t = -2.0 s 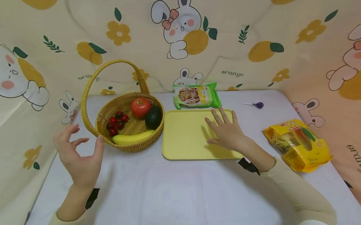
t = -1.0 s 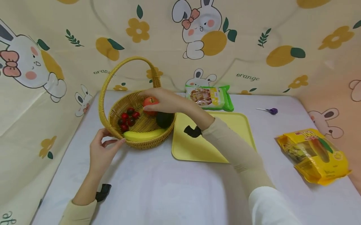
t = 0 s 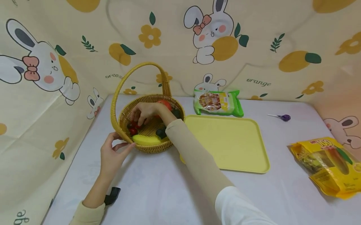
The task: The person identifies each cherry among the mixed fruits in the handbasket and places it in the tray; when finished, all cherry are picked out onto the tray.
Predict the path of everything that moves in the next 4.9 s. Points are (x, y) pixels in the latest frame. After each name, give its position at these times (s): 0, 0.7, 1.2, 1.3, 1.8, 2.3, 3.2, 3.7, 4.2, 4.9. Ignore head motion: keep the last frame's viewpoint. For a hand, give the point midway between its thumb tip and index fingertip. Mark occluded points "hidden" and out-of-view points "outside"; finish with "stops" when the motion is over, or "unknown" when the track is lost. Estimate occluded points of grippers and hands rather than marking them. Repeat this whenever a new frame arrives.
dark red cherry: hidden hidden (138, 122) (142, 113) (193, 106) (193, 117) (193, 121) stops
right hand: (138, 123) (141, 129) (141, 122) (145, 115) (194, 106) (195, 120) (182, 105) (132, 124) (135, 129) (133, 134)

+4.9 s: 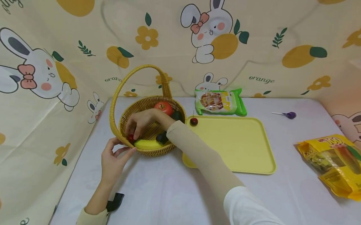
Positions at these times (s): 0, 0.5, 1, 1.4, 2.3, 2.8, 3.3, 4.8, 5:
red cherry: (131, 137) (134, 129) (190, 95) (208, 110) (209, 122) (209, 123) hidden (208, 123) (208, 123)
right hand: (133, 138) (136, 132) (189, 97) (208, 112) (211, 123) (210, 120) (146, 107) (136, 138) (134, 133)

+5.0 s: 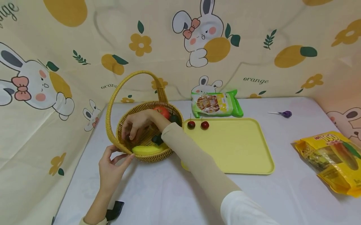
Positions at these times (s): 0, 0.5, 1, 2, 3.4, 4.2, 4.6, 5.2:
red cherry: (128, 135) (172, 107) (217, 117) (219, 125) stops
bright red cherry: (134, 129) (134, 129) (134, 129) (134, 129) (134, 129) (132, 143) (132, 143) (125, 127)
right hand: (131, 139) (174, 108) (218, 118) (221, 125) (130, 123) (133, 139) (132, 142) (126, 131)

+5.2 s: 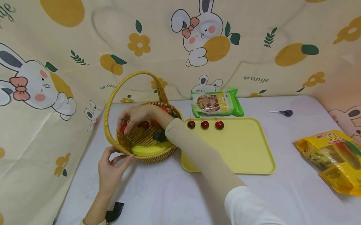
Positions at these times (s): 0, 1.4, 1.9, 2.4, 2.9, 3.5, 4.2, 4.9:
bright red cherry: (124, 128) (234, 121) (239, 122) (238, 125) stops
red cherry: (138, 123) (138, 123) (138, 123) (138, 123) (138, 123) (138, 123) (138, 123) (136, 131)
right hand: (126, 131) (234, 122) (239, 124) (238, 126) (225, 110) (130, 111) (132, 122) (139, 134)

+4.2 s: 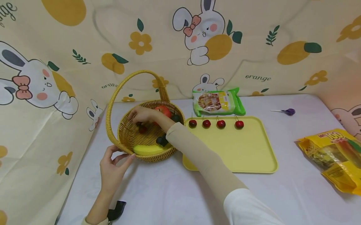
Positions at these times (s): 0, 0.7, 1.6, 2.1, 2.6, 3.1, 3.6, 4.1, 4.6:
red cherry: (139, 124) (138, 130) (139, 137) (134, 113) (196, 125) (200, 140) (201, 144) stops
right hand: (134, 121) (141, 133) (142, 139) (136, 115) (197, 125) (200, 142) (202, 147) (164, 122) (134, 129)

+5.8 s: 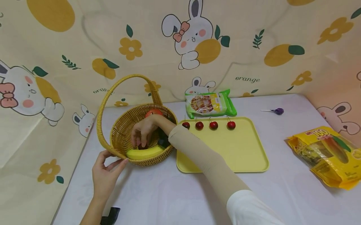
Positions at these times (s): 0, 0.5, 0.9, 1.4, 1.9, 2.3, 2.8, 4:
dark red cherry: (143, 146) (138, 136) (169, 124) (213, 134) (217, 137) (219, 138) (217, 141) (218, 141)
right hand: (142, 146) (138, 137) (170, 124) (213, 136) (217, 142) (218, 142) (220, 142) (222, 129)

